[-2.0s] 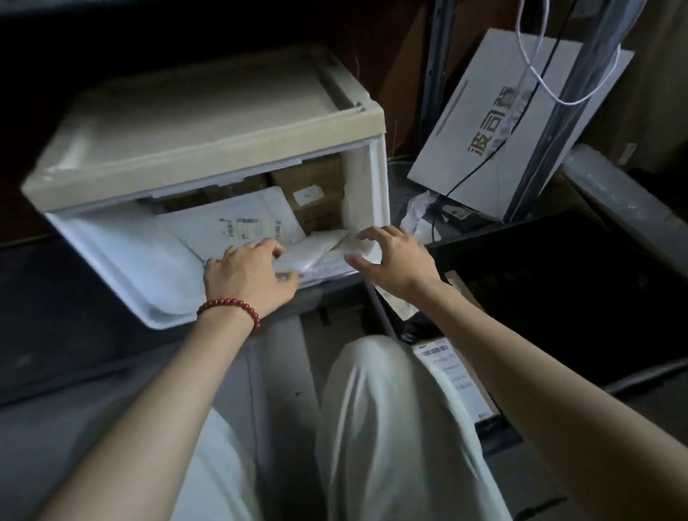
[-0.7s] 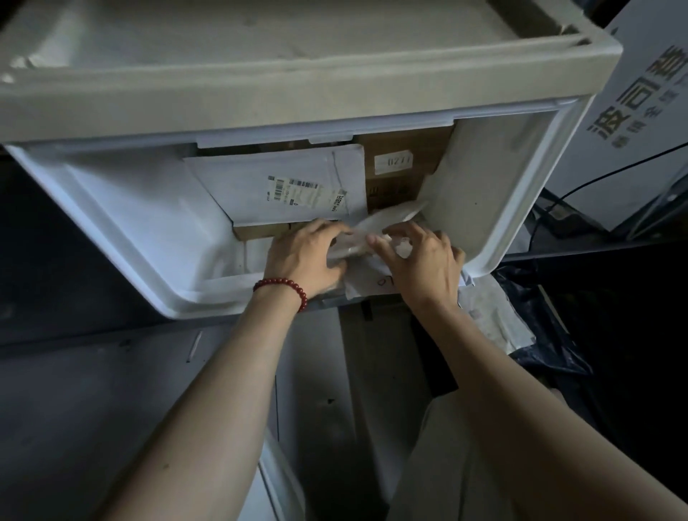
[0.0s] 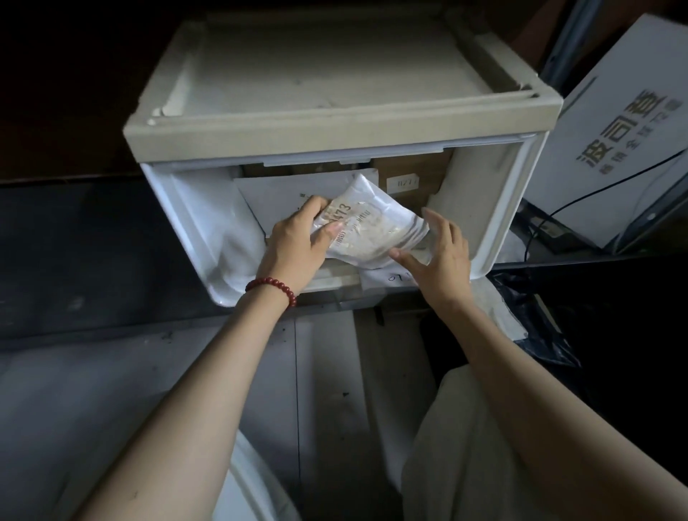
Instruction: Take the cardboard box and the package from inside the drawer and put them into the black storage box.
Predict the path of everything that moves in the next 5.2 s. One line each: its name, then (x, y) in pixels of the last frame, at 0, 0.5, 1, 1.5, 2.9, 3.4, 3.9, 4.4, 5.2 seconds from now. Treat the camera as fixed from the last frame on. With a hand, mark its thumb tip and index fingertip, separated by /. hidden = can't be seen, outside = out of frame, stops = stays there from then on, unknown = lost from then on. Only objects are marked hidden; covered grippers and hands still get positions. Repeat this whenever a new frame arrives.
white padded mailer with number sticker: (370, 223) (351, 238) (358, 279) (376, 256) (553, 413) (547, 407) (543, 418) stops
flat white mailer with handwritten numbers: (387, 277) (387, 277) (387, 277) (387, 277) (387, 277) (387, 277) (387, 277) (387, 277) (432, 272)
left hand: (337, 218)/(329, 213) (320, 217)/(303, 201) (327, 322)/(343, 250) (343, 260)/(342, 255) (499, 308)/(496, 287) (469, 308)/(465, 283) (392, 283)/(378, 251) (380, 300)/(376, 269) (383, 273)/(391, 265)
right hand: (388, 248)/(423, 209) (362, 273)/(391, 223) (379, 269)/(382, 267) (418, 227)/(382, 250) (575, 442)/(598, 385) (551, 448)/(580, 379) (479, 330)/(507, 277) (440, 289)/(444, 259) (474, 281)/(472, 266)

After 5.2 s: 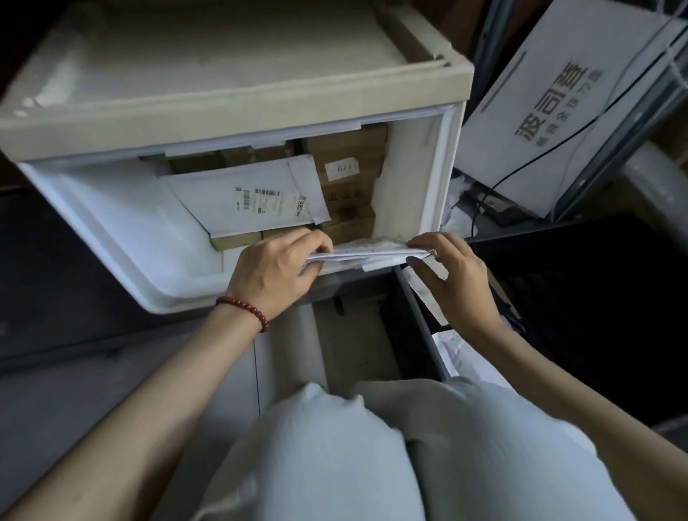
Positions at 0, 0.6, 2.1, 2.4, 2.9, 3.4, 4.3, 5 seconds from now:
flat white mailer with handwritten numbers: (371, 256) (417, 212) (618, 304) (577, 345) (525, 374) (523, 380) hidden hidden
large white bubble mailer: (249, 198) (249, 198) (249, 198) (249, 198) (249, 198) (249, 198) (249, 198) (263, 195)
left hand: (319, 261)/(326, 252) (388, 151)/(374, 132) (568, 258)/(559, 227) (521, 282)/(518, 262) (493, 279)/(490, 265) (477, 275)/(479, 261) (329, 258)/(317, 237) (227, 209)/(181, 171)
right hand: (411, 260)/(408, 245) (479, 220)/(482, 213) (663, 291)/(673, 292) (610, 324)/(611, 320) (531, 369)/(554, 350) (506, 389)/(507, 356) (391, 269)/(398, 252) (300, 203)/(316, 196)

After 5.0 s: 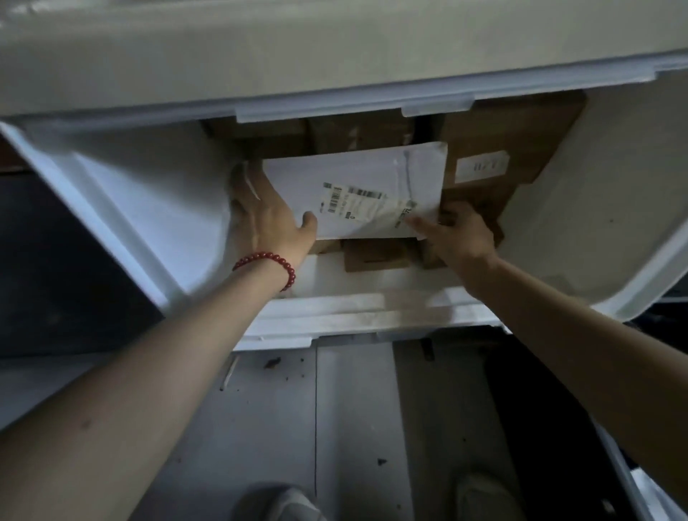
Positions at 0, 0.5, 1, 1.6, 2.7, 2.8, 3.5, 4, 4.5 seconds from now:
large white bubble mailer: (349, 193) (366, 207) (371, 213) (387, 244) (458, 237) (463, 245) (487, 225) outside outside
left hand: (309, 212)/(256, 155) (312, 198)/(300, 179) (304, 220)/(287, 190) (415, 379)/(348, 325) outside/(644, 313) (598, 414)/(638, 298) (638, 231)/(547, 202) outside (644, 353)/(683, 334)
right hand: (409, 212)/(429, 202) (423, 220)/(441, 197) (473, 260)/(494, 224) outside outside outside outside outside outside

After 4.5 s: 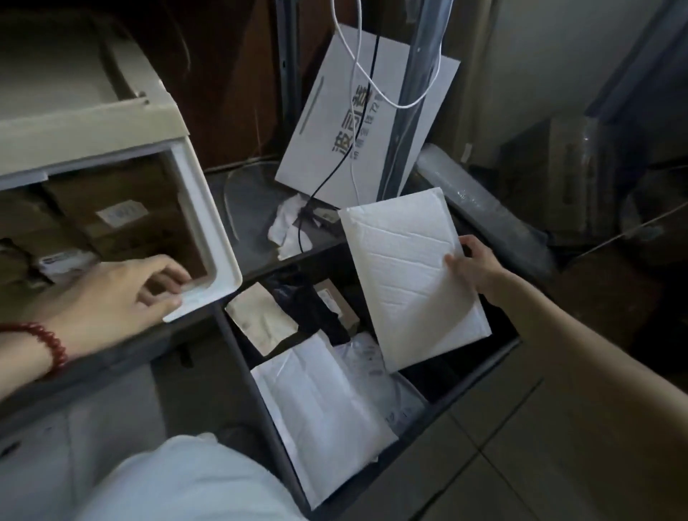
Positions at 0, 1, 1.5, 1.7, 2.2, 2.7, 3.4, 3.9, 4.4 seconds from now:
large white bubble mailer: (414, 277) (384, 355) (414, 306) (395, 312) (391, 315) (387, 316) (382, 309) stops
left hand: (181, 303)/(189, 287) (184, 315)/(188, 307) (169, 315)/(174, 307) (187, 305)/(193, 300) (225, 296)/(225, 288) (273, 284)/(273, 280) (277, 280)/(275, 275) (111, 275)/(107, 275) (17, 311)/(15, 306)
right hand: (445, 252)/(448, 243) (391, 330)/(396, 318) (435, 279)/(435, 273) (417, 284)/(418, 278) (400, 288)/(407, 275) (394, 295)/(407, 276) (358, 272)/(367, 267) (154, 274)/(188, 279) (93, 308)/(125, 282)

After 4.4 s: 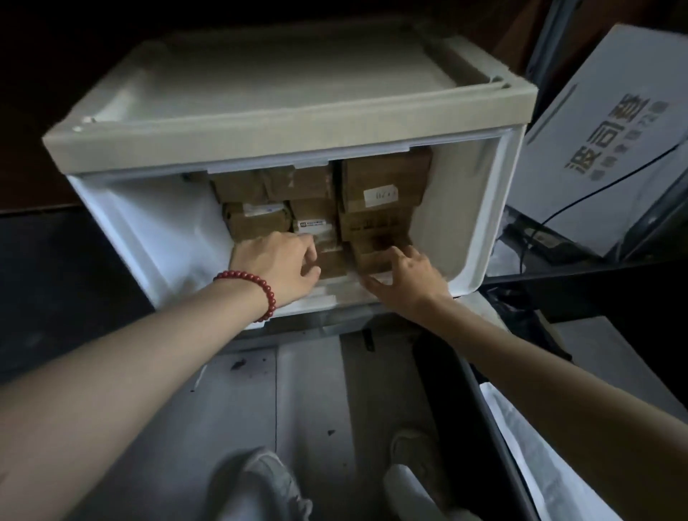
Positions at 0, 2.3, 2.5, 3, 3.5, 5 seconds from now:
crumpled white poly package with handwritten label: hidden (279, 156) (286, 169) (325, 237) (322, 249) (485, 240)
small gray poly package: hidden (330, 177) (339, 203) (386, 250) hidden hidden
left hand: (322, 260)/(316, 255) (235, 181)/(234, 174) (243, 193)/(264, 186) (336, 234)/(324, 228) (332, 247)/(320, 234) (459, 256)/(433, 212)
right hand: (360, 274)/(377, 257) (335, 188)/(334, 192) (328, 210)/(335, 204) (351, 244)/(351, 226) (377, 220)/(382, 219) (532, 265)/(518, 250)

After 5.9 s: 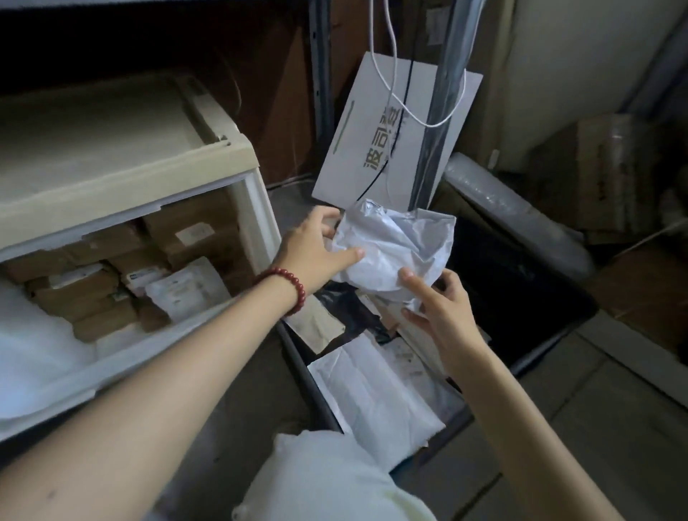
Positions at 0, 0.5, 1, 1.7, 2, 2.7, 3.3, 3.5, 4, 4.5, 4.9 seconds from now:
crumpled white poly package with handwritten label: (392, 249) (434, 290) (403, 348) hidden hidden hidden hidden hidden hidden hidden hidden
small gray poly package: (188, 290) (188, 290) (188, 290) (188, 290) (188, 290) (188, 290) (189, 290) (196, 293) (174, 281) (144, 269) (160, 274)
left hand: (365, 247)/(342, 212) (409, 293)/(404, 265) (402, 296)/(399, 277) (364, 299)/(357, 283) (301, 302)/(290, 283) (143, 322)/(125, 305) (175, 298)/(143, 277) (179, 294)/(145, 269) (144, 272)/(129, 266) (85, 250)/(62, 244) (88, 267)/(59, 259)
right hand: (403, 269)/(415, 267) (441, 308)/(470, 291) (427, 355)/(432, 334) (390, 318)/(404, 296) (329, 300)/(334, 275) (197, 306)/(209, 278) (203, 292)/(217, 267) (208, 285)/(214, 273) (185, 276)/(190, 259) (163, 240)/(161, 216) (162, 227)/(170, 217)

